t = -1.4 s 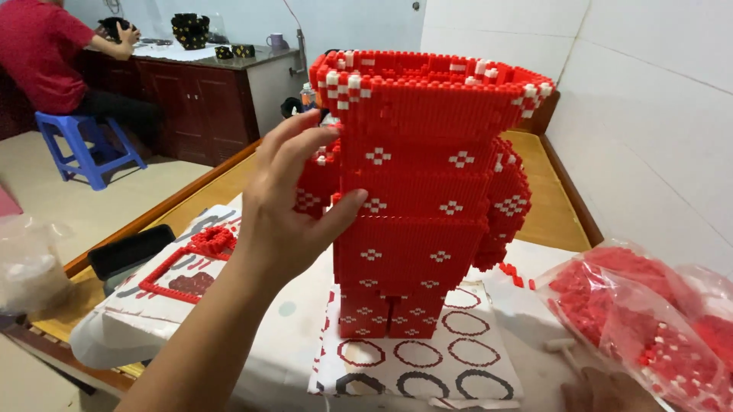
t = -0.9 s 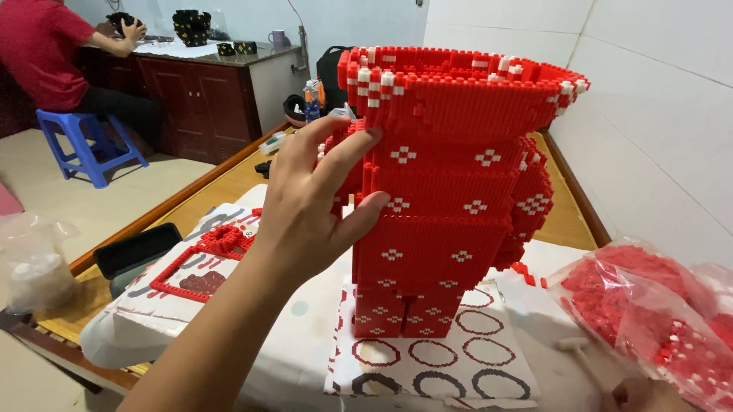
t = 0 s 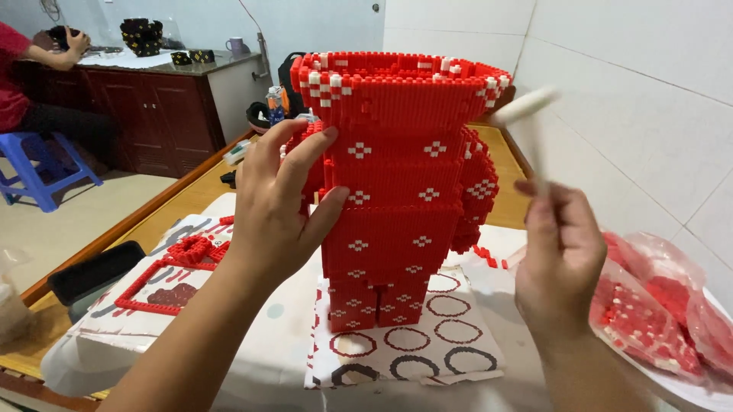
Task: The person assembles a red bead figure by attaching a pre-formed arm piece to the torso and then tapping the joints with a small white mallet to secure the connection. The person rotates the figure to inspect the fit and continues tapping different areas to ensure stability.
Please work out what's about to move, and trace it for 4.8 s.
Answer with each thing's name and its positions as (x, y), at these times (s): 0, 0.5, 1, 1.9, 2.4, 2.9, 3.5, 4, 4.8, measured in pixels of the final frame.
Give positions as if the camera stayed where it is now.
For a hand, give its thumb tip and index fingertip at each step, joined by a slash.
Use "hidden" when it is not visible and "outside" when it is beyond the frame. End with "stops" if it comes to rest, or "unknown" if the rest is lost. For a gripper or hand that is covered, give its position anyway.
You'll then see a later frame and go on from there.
small white mallet: (535, 147) (569, 173) (518, 207) (557, 188) (573, 174) (571, 173) (514, 212) (485, 218) hidden
left hand: (342, 188)/(329, 135) (339, 188)/(325, 134) (339, 186)/(324, 134) (340, 187)/(327, 134) (341, 188)/(328, 136) (340, 187)/(327, 134) (338, 188)/(324, 133) (340, 191)/(329, 131) (305, 291)/(301, 254)
right hand: (540, 200)/(524, 187) (492, 145)/(501, 144) (474, 149)/(489, 157) (481, 152)/(501, 154) (494, 143)/(512, 143) (491, 145)/(508, 156) (487, 152)/(467, 130) (467, 173)/(465, 132) (497, 335)/(500, 310)

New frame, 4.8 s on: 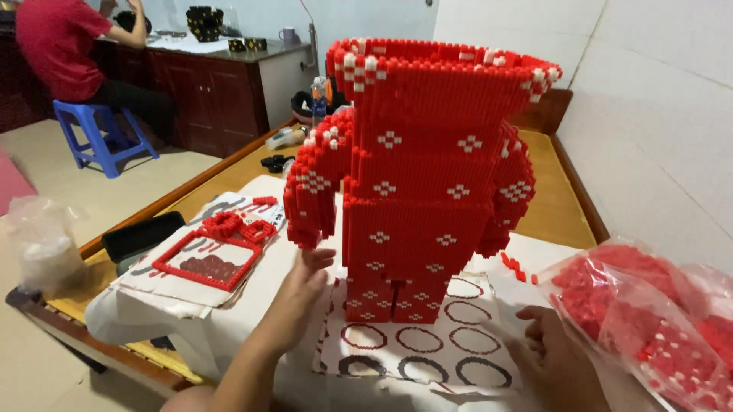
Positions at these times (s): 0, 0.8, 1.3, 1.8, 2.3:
red and white bead figure: (419, 187) (418, 184) (411, 188) (398, 192) (399, 191)
left hand: (324, 280)/(325, 243) (369, 302)/(368, 255) (362, 288)/(365, 258) (349, 271)/(354, 244) (338, 265)/(347, 248)
right hand: (515, 350)/(522, 325) (448, 314)/(463, 277) (422, 302)/(425, 264) (413, 319)/(419, 263) (412, 319)/(427, 261)

